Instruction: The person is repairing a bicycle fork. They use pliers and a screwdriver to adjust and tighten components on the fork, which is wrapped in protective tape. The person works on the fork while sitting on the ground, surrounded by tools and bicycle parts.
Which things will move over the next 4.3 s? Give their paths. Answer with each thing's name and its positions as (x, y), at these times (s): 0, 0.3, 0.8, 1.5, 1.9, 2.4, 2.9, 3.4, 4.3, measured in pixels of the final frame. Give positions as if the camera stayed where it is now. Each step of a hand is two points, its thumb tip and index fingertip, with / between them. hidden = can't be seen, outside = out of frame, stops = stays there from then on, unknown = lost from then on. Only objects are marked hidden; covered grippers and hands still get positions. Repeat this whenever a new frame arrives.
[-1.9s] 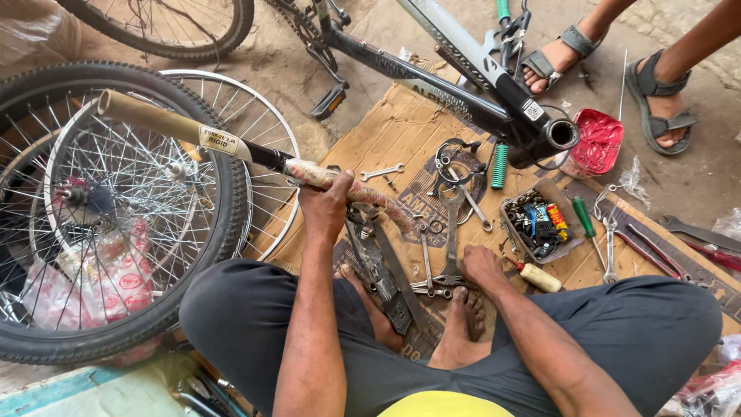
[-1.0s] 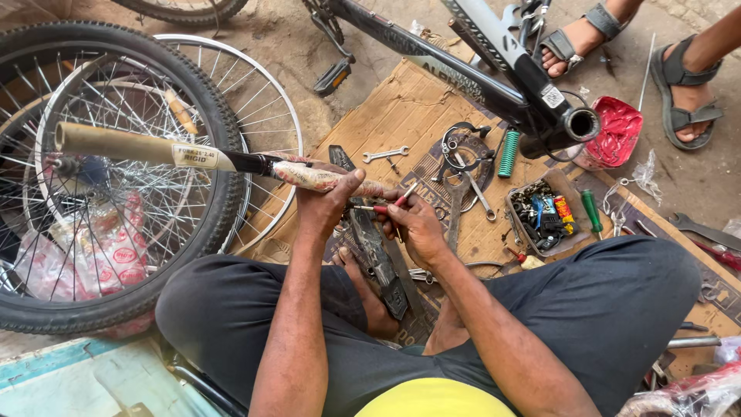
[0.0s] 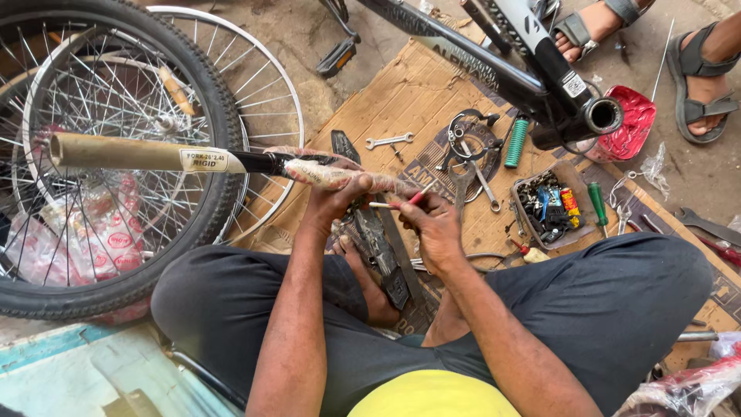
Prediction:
bicycle fork wrapped in tape: (276, 166) (280, 169) (276, 173) (268, 176) (263, 169) (275, 163) (261, 181) (275, 187) (263, 192)
red Y-shaped hex wrench: (406, 205) (402, 204) (418, 204) (429, 195) (454, 211) (424, 235) stops
long silver spanner: (432, 248) (432, 248) (432, 248) (432, 248) (432, 248) (427, 255) (421, 262) (380, 242) (371, 237)
left hand: (366, 180)/(364, 178) (366, 183)/(365, 181) (363, 186)/(366, 185) (356, 179)/(362, 181) (361, 171)/(360, 174) (361, 169)/(361, 180) (350, 176)/(355, 184) (363, 180)/(368, 184) (351, 175)/(360, 179)
right hand: (403, 207)/(405, 197) (390, 207)/(394, 199) (396, 207)/(399, 204) (391, 208)/(394, 201) (446, 219)/(448, 212) (429, 245)/(431, 236) (451, 280)/(439, 258) (379, 271)/(380, 241) (376, 274)/(379, 235)

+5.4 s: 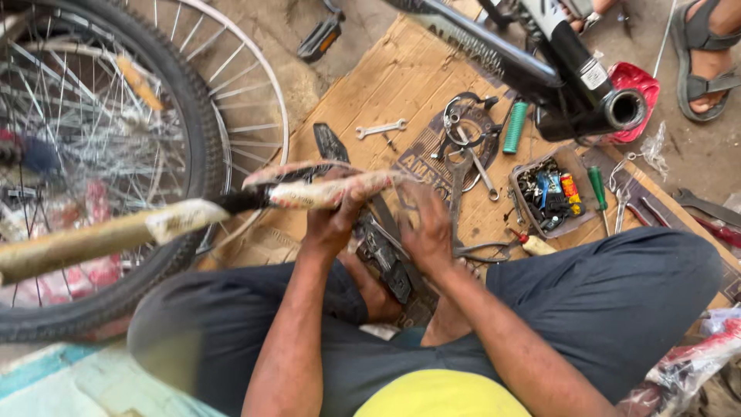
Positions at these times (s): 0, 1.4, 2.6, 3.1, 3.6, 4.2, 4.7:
bicycle fork wrapped in tape: (264, 197) (328, 152) (368, 144) (324, 147) (365, 160) (349, 133) (330, 185)
black V-brake arm: hidden (397, 191) (405, 133) (443, 141) (461, 158) (468, 129) (515, 167)
left hand: (361, 187)/(364, 180) (373, 193)/(382, 179) (398, 148)/(379, 128) (359, 161)/(352, 150) (395, 178)/(388, 176) (371, 146)/(370, 156) (337, 202)/(373, 207)
right hand: (399, 214)/(404, 188) (405, 179)/(404, 157) (449, 144)/(445, 138) (478, 139)/(445, 162) (476, 147)/(466, 140) (471, 122)/(466, 104) (510, 168)/(521, 119)

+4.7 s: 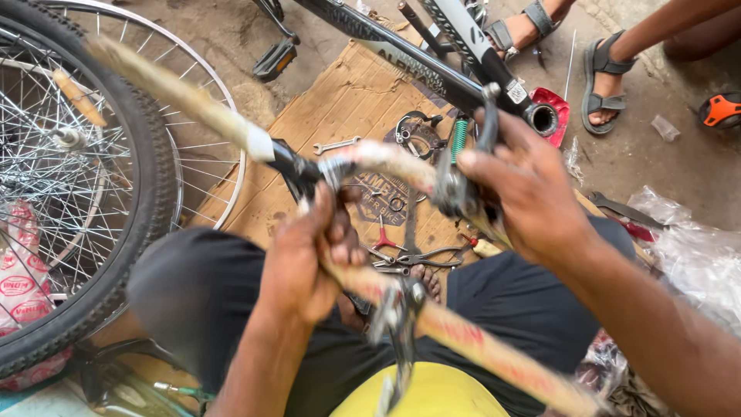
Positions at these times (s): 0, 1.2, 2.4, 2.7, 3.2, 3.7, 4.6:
bicycle fork wrapped in tape: (308, 178) (288, 271) (304, 262) (306, 240) (312, 227) (319, 235) (324, 215)
black V-brake arm: (472, 156) (435, 179) (440, 186) (443, 168) (476, 182) (458, 170) (455, 153)
left hand: (316, 193)/(349, 199) (392, 237)/(368, 201) (405, 215)/(414, 188) (416, 214)/(417, 171) (436, 175)/(400, 172) (411, 204)/(412, 191) (418, 183)/(429, 141)
right hand: (468, 155)/(473, 116) (442, 227)/(461, 168) (464, 256)/(466, 209) (466, 230)/(467, 183) (456, 229)/(476, 220) (482, 212)/(494, 179) (448, 221)/(467, 169)

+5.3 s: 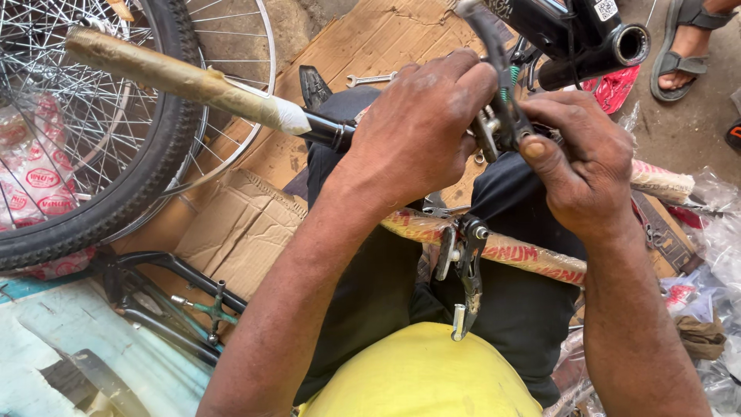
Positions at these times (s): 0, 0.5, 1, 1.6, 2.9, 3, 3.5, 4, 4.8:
bicycle fork wrapped in tape: (357, 139) (343, 145) (322, 149) (303, 143) (322, 169) (327, 154) (332, 163) stops
black V-brake arm: (500, 93) (485, 95) (461, 106) (445, 119) (511, 106) (613, 41) (604, 106) (509, 129) (507, 188)
blue-handled pliers: (633, 270) (633, 270) (633, 270) (633, 270) (633, 270) (633, 270) (633, 270) (633, 270) (671, 303)
left hand: (473, 131)/(480, 97) (463, 146)/(463, 100) (447, 128)/(453, 35) (422, 163)/(415, 65) (436, 110)/(434, 72) (457, 114)/(460, 63) (595, 138)/(645, 95) (488, 89)/(526, 77) (482, 192)/(517, 140)
right hand: (521, 141)/(525, 107) (504, 147)/(505, 114) (484, 157)/(481, 120) (480, 161)/(473, 123) (525, 148)/(537, 105) (609, 112)/(650, 61) outside (541, 251)/(546, 231) (579, 272)/(596, 240)

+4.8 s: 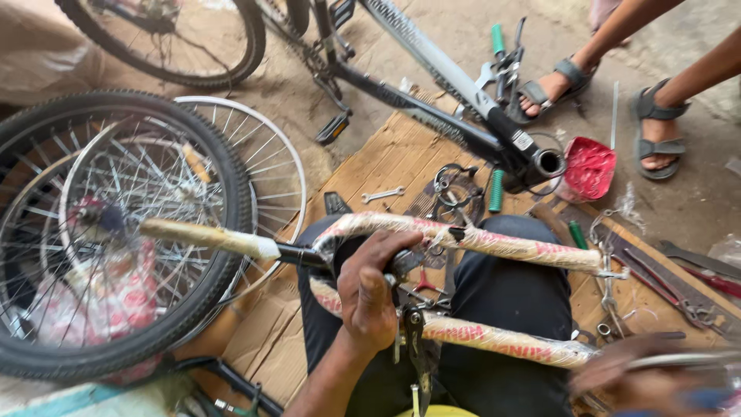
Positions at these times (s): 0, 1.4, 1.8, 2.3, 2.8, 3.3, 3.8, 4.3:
black V-brake arm: (403, 264) (418, 269) (420, 276) (390, 257) (389, 254) (418, 264) (425, 254) (431, 253)
blue-handled pliers: (660, 361) (454, 339) (462, 345) (454, 339) (474, 333) (467, 271) (466, 245) (532, 240)
left hand: (371, 268)/(416, 232) (407, 266)/(423, 253) (416, 279)/(429, 262) (365, 236)/(408, 232) (359, 230)/(403, 224) (378, 226)/(439, 232) (388, 226)/(439, 230) (402, 237)/(446, 226)
right hand: (562, 338)/(573, 305) (477, 388)/(451, 352) (490, 393)/(457, 363) (479, 389)/(451, 346) (462, 389)/(467, 356) (487, 293)/(496, 249) (488, 286)/(495, 230) (496, 283)/(514, 246)

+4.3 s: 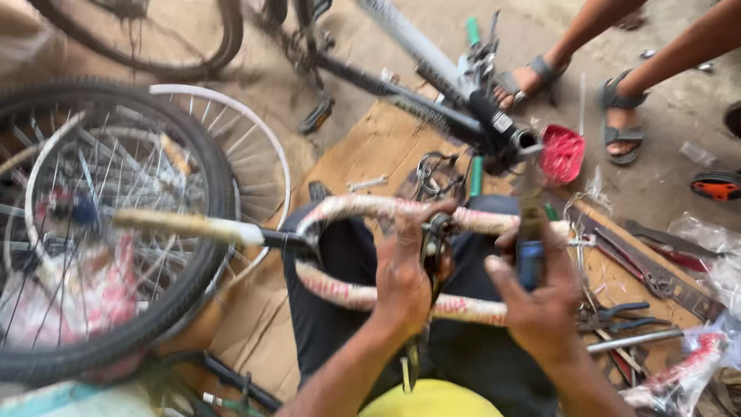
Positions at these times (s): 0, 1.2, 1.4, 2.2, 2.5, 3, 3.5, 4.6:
black V-brake arm: (434, 241) (480, 315) (491, 314) (472, 279) (474, 273) (480, 282) (463, 275) (455, 269)
blue-handled pliers: (530, 226) (614, 322) stops
left hand: (407, 226)/(447, 216) (493, 318)/(502, 286) (506, 346)/(506, 293) (470, 289)/(449, 268) (474, 285)/(452, 265) (470, 282)/(459, 264) (448, 272)/(447, 260) (396, 247)/(396, 237)
right hand: (496, 270)/(513, 233) (609, 323)/(628, 313) (550, 314)/(548, 277) (478, 297)/(492, 277) (477, 295)/(490, 276) (496, 302)/(468, 289) (473, 298)/(457, 286) (475, 280)/(456, 272)

